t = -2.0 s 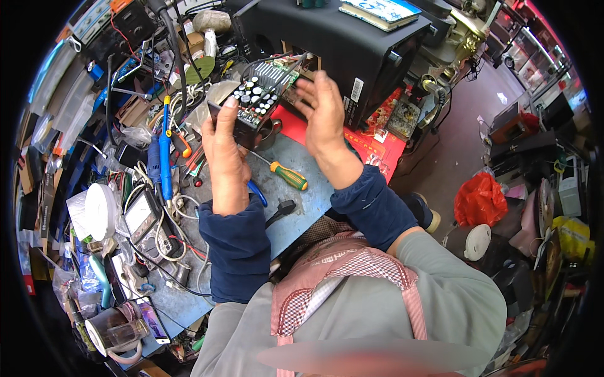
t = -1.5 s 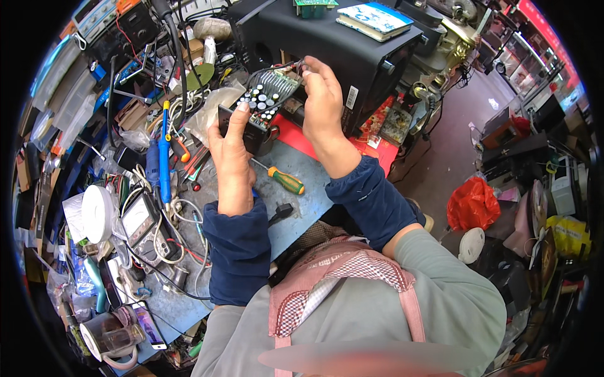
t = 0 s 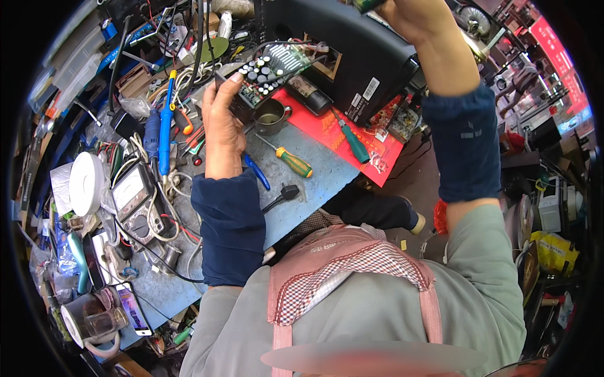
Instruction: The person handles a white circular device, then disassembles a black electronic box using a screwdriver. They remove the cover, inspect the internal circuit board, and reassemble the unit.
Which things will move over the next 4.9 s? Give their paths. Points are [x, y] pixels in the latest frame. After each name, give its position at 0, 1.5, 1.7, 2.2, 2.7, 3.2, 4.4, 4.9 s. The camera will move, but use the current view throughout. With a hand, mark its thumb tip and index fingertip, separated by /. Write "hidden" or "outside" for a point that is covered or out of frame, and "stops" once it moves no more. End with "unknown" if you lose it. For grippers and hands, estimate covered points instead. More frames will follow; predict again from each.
amplifier board on black bracket: [264, 75] [257, 76] [252, 76] [250, 74] [249, 76] [251, 81] [258, 81] [248, 95]
power board with yellow transformer: [366, 5] [313, 52] [322, 57] [326, 59] [317, 66] [351, 79] [322, 59] [290, 55]
left hand: [236, 76]/[235, 75] [222, 81]/[227, 70] [215, 82]/[221, 70] [210, 81]/[221, 72] [212, 81]/[222, 73] [199, 77]/[232, 81] [218, 81]/[244, 81] [219, 81]/[248, 79]
right hand: outside [330, 72]/[322, 29] [333, 73]/[330, 36] [335, 73]/[334, 37] [320, 79]/[325, 44] [368, 97]/[346, 53] [338, 57]/[320, 35] [298, 55]/[290, 32]

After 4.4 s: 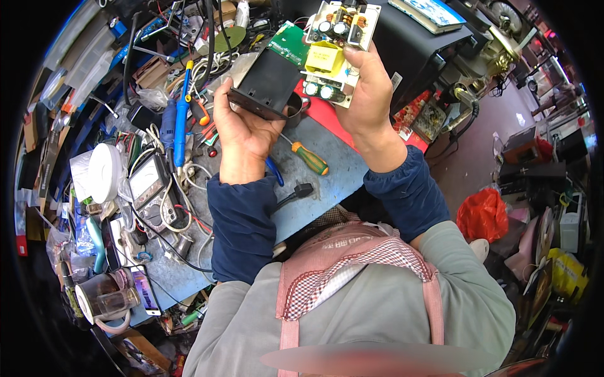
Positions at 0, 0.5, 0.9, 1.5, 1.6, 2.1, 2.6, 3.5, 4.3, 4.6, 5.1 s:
amplifier board on black bracket: [269, 75] [259, 90] [251, 92] [264, 84] [263, 83] [253, 82] [245, 87] [241, 84] [244, 81] [242, 81] [236, 90]
power board with yellow transformer: [336, 51] [301, 47] [286, 53] [309, 42] [311, 40] [294, 77] [276, 71] [279, 69] [283, 76] [279, 75] [273, 75]
left hand: [226, 78]/[255, 75] [227, 78]/[260, 73] [225, 83]/[255, 73] [229, 79]/[257, 70] [229, 78]/[257, 70] [222, 75]/[252, 67] [217, 77]/[246, 64] [218, 80]/[246, 64] [214, 85]/[245, 66] stops
right hand: [349, 50]/[330, 26] [306, 49]/[296, 24] [290, 61]/[289, 26] [301, 62]/[312, 15] [303, 54]/[310, 13] [319, 65]/[291, 50] [300, 60]/[273, 42] [287, 60]/[293, 24] [286, 70]/[295, 35] [287, 58]/[293, 32] [281, 58]/[293, 30]

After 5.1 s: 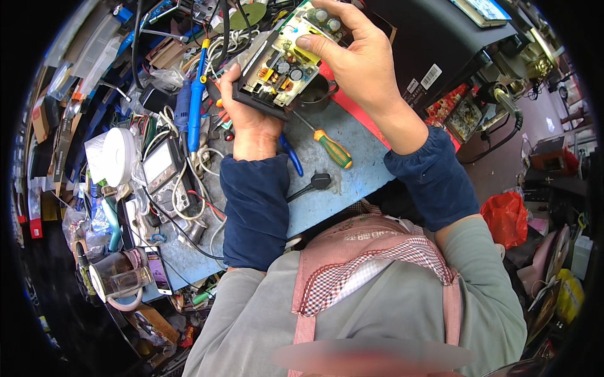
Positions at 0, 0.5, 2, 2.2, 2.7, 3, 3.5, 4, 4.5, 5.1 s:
amplifier board on black bracket: [255, 71] [261, 65] [260, 70] [263, 67] [260, 70] [253, 71] [253, 68] [261, 67] [256, 69] [320, 56]
power board with yellow transformer: [293, 57] [297, 55] [297, 58] [301, 56] [298, 55] [293, 54] [292, 50] [299, 54] [293, 46] [359, 28]
left hand: [232, 66]/[266, 46] [232, 66]/[265, 47] [234, 70]/[261, 50] [235, 67]/[263, 48] [234, 71]/[264, 50] [234, 66]/[269, 50] [236, 67]/[270, 53] [238, 68]/[273, 50] [240, 69]/[275, 51] [271, 62]/[295, 52]
right hand: [303, 38]/[316, 6] [302, 47]/[327, 1] [290, 78]/outside [291, 72]/outside [289, 77]/[326, 0] [307, 41]/[357, 12] [305, 32]/[306, 34] [313, 29]/[333, 9] [298, 33]/[311, 2] [342, 37]/[331, 21]

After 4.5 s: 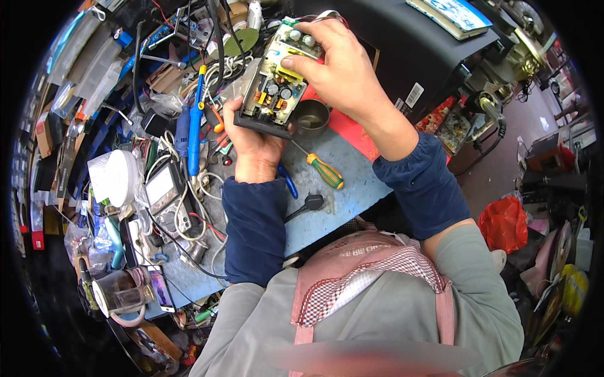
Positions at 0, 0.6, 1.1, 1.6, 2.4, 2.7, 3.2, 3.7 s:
amplifier board on black bracket: [251, 96] [310, 83] [341, 103] [339, 102] [340, 114] [338, 113] [335, 112] [336, 104]
power board with yellow transformer: [284, 74] [345, 53] [362, 76] [351, 85] [345, 103] [344, 102] [340, 101] [349, 101]
left hand: [236, 96]/[269, 78] [264, 90]/[287, 79] [307, 99]/[316, 103] [323, 75]/[318, 71] [308, 81]/[308, 72] [306, 81]/[307, 71] [304, 81]/[306, 71] [311, 84]/[312, 70]
right hand: [288, 62]/[300, 30] [329, 64]/[318, 48] [350, 79]/[335, 64] [337, 106]/[358, 59] [362, 63]/[344, 60] [349, 64]/[334, 65] [351, 71]/[335, 65] [341, 151]/[376, 90]

